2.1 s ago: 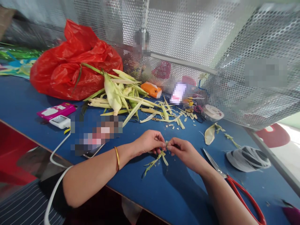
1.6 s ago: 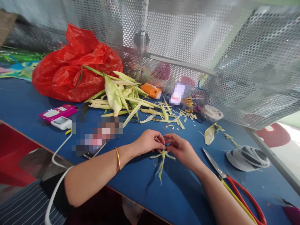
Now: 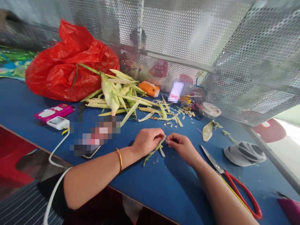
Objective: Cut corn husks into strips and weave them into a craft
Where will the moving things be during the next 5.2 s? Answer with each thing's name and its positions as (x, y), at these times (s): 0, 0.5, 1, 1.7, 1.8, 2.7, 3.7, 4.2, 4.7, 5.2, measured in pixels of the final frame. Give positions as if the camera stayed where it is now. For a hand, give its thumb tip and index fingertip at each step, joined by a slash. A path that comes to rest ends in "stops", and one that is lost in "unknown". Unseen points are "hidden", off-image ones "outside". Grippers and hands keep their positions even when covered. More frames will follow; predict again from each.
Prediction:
left hand: (160, 137)/(163, 139) (155, 136)/(160, 135) (157, 137)/(161, 138) (165, 137)/(161, 143) (167, 137)/(164, 143) (164, 139)/(160, 146) (165, 143)/(165, 143) (166, 138)/(163, 139) (166, 143)/(164, 140) (160, 140)/(163, 141)
right hand: (166, 141)/(167, 144) (168, 145)/(169, 148) (166, 138)/(168, 142) (166, 137)/(168, 142) (166, 137)/(168, 142) (163, 141)/(167, 145) (167, 139)/(165, 135) (167, 139)/(168, 142) (168, 138)/(165, 133) (164, 143)/(160, 138)

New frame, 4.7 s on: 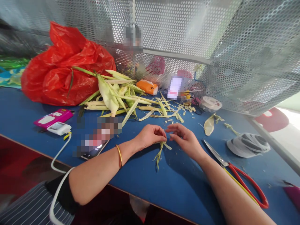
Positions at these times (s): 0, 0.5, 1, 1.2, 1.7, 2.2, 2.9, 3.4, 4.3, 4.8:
left hand: (168, 140)/(166, 138) (162, 138)/(165, 138) (160, 136)/(163, 137) (161, 136)/(164, 135) (163, 136)/(166, 133) (164, 136)/(166, 133) (161, 134)/(164, 136) (162, 135)/(165, 136) stops
right hand: (169, 135)/(167, 131) (166, 141)/(162, 135) (165, 140)/(162, 136) (165, 140)/(162, 134) (163, 139)/(164, 134) (164, 137)/(165, 133) (164, 136)/(163, 134) (163, 138)/(164, 138) (164, 136)/(165, 138) (167, 133)/(167, 136)

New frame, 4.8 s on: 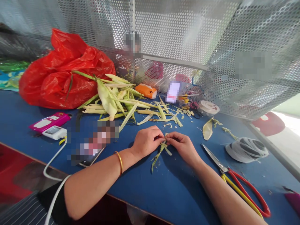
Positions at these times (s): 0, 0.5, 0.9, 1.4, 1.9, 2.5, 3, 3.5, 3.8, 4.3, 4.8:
woven corn husk craft: (162, 148) (160, 147) (159, 148) (162, 149) (162, 147) (163, 145) (162, 139) (154, 136) (153, 135) (154, 133) (151, 131)
scissors with red and yellow handles: (227, 173) (227, 173) (227, 173) (227, 173) (227, 173) (227, 173) (227, 173) (227, 173) (226, 174) (218, 165) (180, 155)
left hand: (162, 139)/(162, 140) (154, 135)/(154, 138) (156, 135)/(156, 138) (163, 136)/(160, 140) (165, 130)/(164, 134) (170, 144)/(169, 141) (167, 139)/(165, 141) (160, 136)/(159, 139) (158, 135)/(157, 138) (159, 132)/(158, 137) (154, 129)/(154, 132)
right hand: (166, 138)/(166, 140) (171, 147)/(171, 148) (165, 141)/(165, 145) (165, 139)/(168, 144) (163, 138)/(165, 144) (169, 133)/(168, 137) (172, 131)/(171, 135) (189, 128)/(191, 127) (231, 181)/(230, 179) (215, 177)/(212, 160) (179, 164)/(174, 153)

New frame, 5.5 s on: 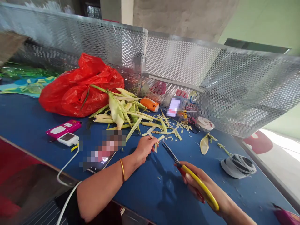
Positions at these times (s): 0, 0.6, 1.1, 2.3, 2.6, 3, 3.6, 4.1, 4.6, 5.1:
woven corn husk craft: (155, 142) (157, 144) (158, 145) (147, 130) (141, 129) (144, 128) (151, 134) (156, 141) (171, 141) (175, 148)
scissors with red and yellow handles: (180, 166) (175, 162) (174, 164) (180, 159) (167, 155) (174, 145) (182, 159) (183, 151) (181, 149) (181, 149)
left hand: (158, 140)/(158, 144) (159, 144)/(160, 147) (161, 144)/(161, 148) (150, 126)/(149, 128) (145, 123)/(144, 126) (145, 123)/(145, 126) (152, 130)/(153, 132) (160, 140)/(160, 137) (169, 141)/(170, 140) (172, 151)/(173, 149)
right hand: (182, 172)/(176, 166) (172, 166)/(169, 162) (170, 170)/(167, 165) (181, 163)/(180, 158) (166, 159)/(163, 152) (172, 147)/(172, 143) (183, 160)/(180, 156) (184, 155)/(185, 148) (179, 143)/(175, 144) (175, 146)/(174, 150)

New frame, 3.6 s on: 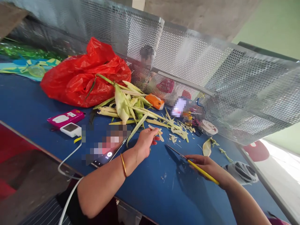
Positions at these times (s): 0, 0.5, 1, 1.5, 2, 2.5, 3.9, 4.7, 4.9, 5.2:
woven corn husk craft: (157, 133) (162, 140) (179, 142) (182, 149) (174, 150) (172, 149) (170, 146) (175, 156) stops
scissors with red and yellow handles: (187, 161) (187, 153) (189, 151) (189, 151) (189, 151) (189, 151) (185, 153) (188, 152) stops
left hand: (159, 128)/(159, 131) (166, 139)/(166, 136) (178, 142)/(179, 141) (180, 153)/(181, 151) (178, 147)/(175, 148) (179, 148)/(174, 148) (174, 144)/(173, 145) (184, 157)/(177, 158) (185, 157)/(178, 158) (181, 154)/(178, 153)
right hand: (189, 162)/(183, 157) (187, 156)/(188, 149) (188, 145)/(181, 145) (183, 148)/(180, 151) (178, 152)/(177, 153) (183, 148)/(179, 149) (189, 158)/(189, 154) (178, 158)/(174, 152) (178, 159)/(175, 154) (180, 154)/(179, 146)

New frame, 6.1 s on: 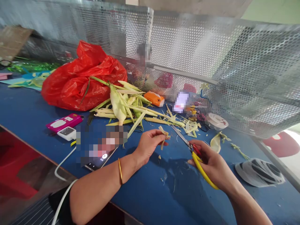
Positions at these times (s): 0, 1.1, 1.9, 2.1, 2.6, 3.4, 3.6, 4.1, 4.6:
woven corn husk craft: (165, 136) (158, 135) (159, 135) (160, 135) (164, 135) (169, 143) (172, 144) (175, 152) (174, 146)
scissors with red and yellow handles: (192, 149) (187, 154) (186, 155) (187, 155) (192, 148) (190, 150) stops
left hand: (168, 135)/(167, 135) (161, 136)/(161, 136) (159, 136)/(161, 137) (160, 135)/(161, 136) (169, 134)/(167, 134) (170, 138)/(169, 141) (174, 143)/(171, 141) (180, 148)/(175, 150) (176, 142)/(175, 143)
right hand: (187, 158)/(187, 144) (185, 163)/(184, 150) (183, 163)/(181, 150) (185, 163)/(182, 152) (193, 153)/(192, 145) (191, 149)/(191, 147) (179, 149)/(176, 152) (183, 151)/(183, 157) (182, 149)/(179, 154)

